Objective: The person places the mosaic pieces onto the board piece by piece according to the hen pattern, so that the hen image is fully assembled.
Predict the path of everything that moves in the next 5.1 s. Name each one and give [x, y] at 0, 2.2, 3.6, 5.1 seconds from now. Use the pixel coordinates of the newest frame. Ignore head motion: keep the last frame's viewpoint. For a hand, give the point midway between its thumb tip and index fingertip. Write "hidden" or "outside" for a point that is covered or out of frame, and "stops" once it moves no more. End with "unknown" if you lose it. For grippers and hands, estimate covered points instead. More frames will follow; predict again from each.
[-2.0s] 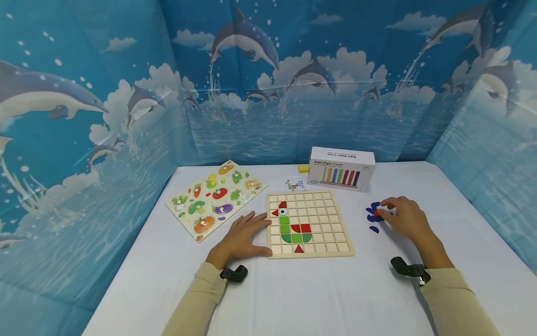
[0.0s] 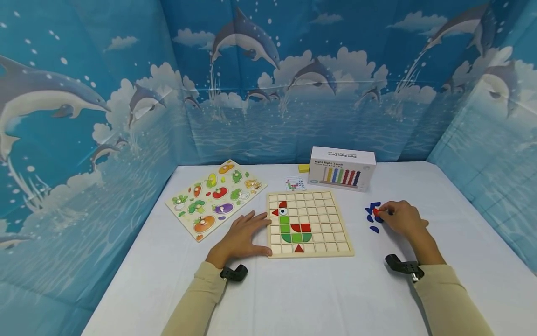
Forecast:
red quarter-circle mosaic piece: [377, 213] [380, 212] [372, 209] [316, 225]
right hand: [388, 214] [388, 212] [378, 212] [322, 228]

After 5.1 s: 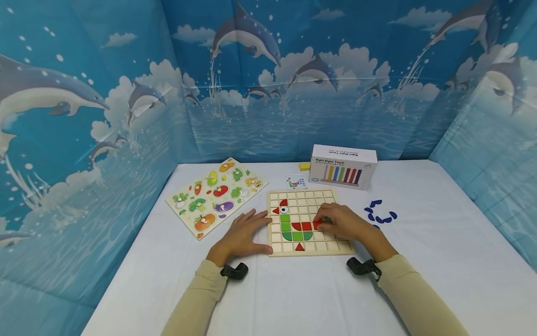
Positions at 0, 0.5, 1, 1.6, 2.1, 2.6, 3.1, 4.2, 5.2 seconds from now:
blue semicircle mosaic piece: [378, 202] [378, 202] [378, 202] [378, 202] [378, 202] [378, 202] [378, 202] [380, 203] [335, 207]
right hand: [323, 226] [323, 226] [324, 226] [324, 221] [351, 212] [389, 202] [388, 204] [387, 204] [342, 209]

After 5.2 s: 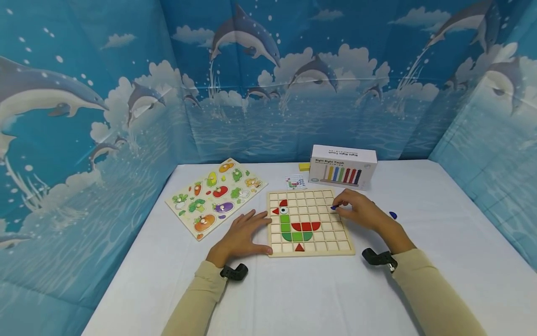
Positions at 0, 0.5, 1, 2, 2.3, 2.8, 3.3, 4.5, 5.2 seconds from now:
blue semicircle mosaic piece: [335, 207] [320, 215] stops
right hand: [342, 209] [327, 216] [324, 218] [324, 217] [324, 216] [324, 216] [327, 213] [401, 213] [400, 214]

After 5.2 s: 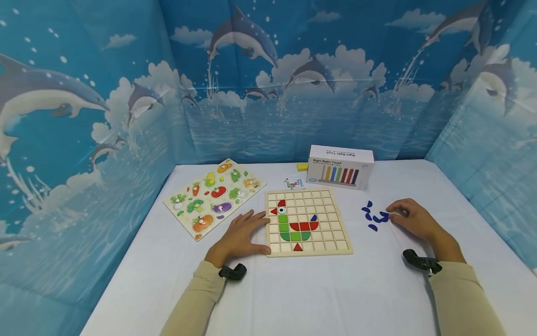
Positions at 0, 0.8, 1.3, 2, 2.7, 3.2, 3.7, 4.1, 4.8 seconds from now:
blue semicircle mosaic piece: [385, 214] [388, 212] [387, 212] [388, 212] [379, 207] [350, 206] [325, 207] [322, 207] [321, 209]
right hand: [396, 214] [398, 213] [395, 214] [396, 214] [387, 208] [359, 207] [333, 208] stops

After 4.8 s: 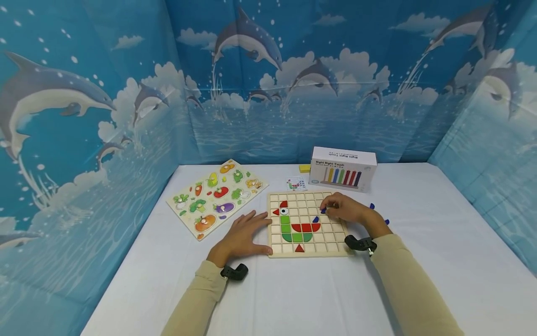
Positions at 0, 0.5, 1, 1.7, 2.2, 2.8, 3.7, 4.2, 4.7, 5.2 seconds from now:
blue semicircle mosaic piece: [372, 206] [372, 206] [372, 206] [372, 206] [372, 206] [372, 207] [358, 206] [332, 213] [325, 219] [325, 219]
right hand: [331, 211] [332, 210] [331, 209] [364, 204] [381, 207] [382, 208] [368, 207] [342, 214] [333, 219] [333, 219]

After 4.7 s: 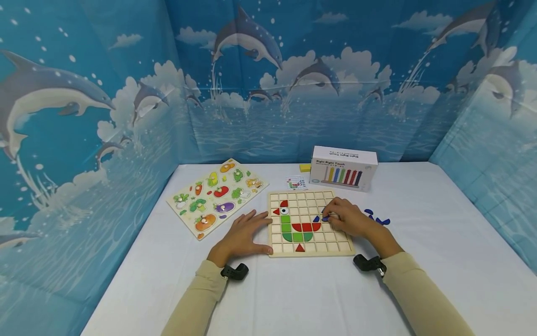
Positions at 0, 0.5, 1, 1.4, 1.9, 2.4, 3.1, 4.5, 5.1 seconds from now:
right hand: [334, 219] [334, 219] [334, 218] [334, 217] [337, 214] [373, 211] [375, 212] stops

